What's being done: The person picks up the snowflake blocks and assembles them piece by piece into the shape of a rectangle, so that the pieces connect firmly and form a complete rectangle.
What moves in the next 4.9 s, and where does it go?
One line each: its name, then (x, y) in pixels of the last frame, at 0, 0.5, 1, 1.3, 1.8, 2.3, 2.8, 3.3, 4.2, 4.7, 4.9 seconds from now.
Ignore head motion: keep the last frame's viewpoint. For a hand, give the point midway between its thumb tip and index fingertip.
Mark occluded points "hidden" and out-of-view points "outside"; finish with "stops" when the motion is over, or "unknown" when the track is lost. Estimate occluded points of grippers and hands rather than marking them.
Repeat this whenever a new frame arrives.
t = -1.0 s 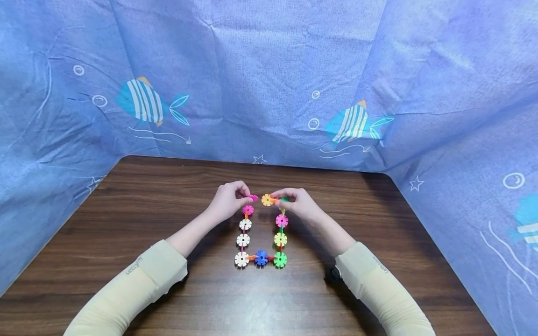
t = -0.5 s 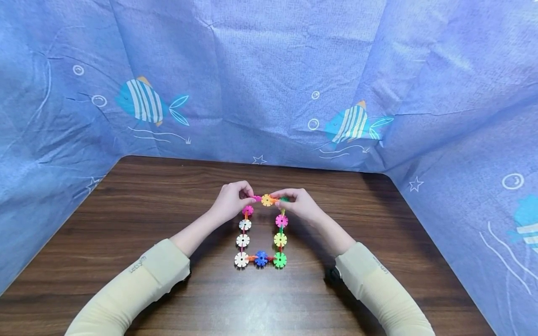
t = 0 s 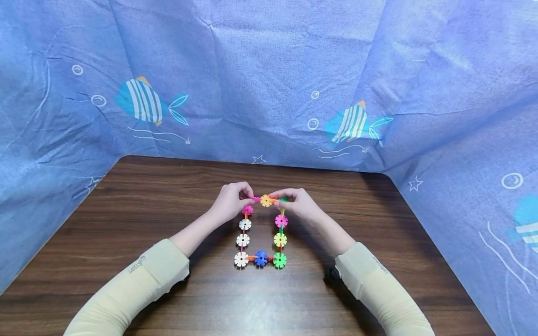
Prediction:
right hand: (273, 201) (268, 202) (267, 203) (267, 203) (267, 203) (265, 203) (263, 202) (264, 202) (263, 206) stops

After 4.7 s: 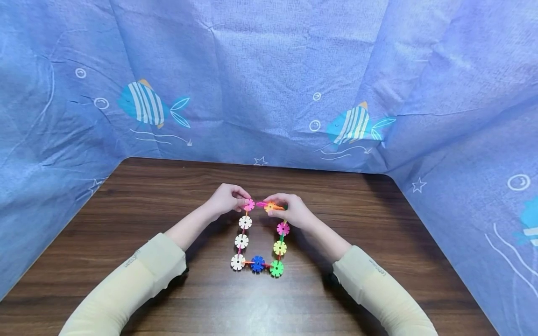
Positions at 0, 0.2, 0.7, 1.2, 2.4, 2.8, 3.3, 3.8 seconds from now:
multicolored snowflake block frame: (261, 238) (261, 238) (261, 238) (263, 240) (271, 228) (272, 226) (268, 221) hidden
magenta snowflake block: (261, 204) (261, 204) (260, 205) (260, 205) (281, 196) (286, 199) (290, 206) hidden
left hand: (249, 202) (249, 201) (249, 201) (251, 201) (246, 228) (239, 227) (241, 207) unknown
right hand: (265, 208) (266, 209) (262, 208) (260, 208) (281, 199) (287, 204) (291, 211) unknown

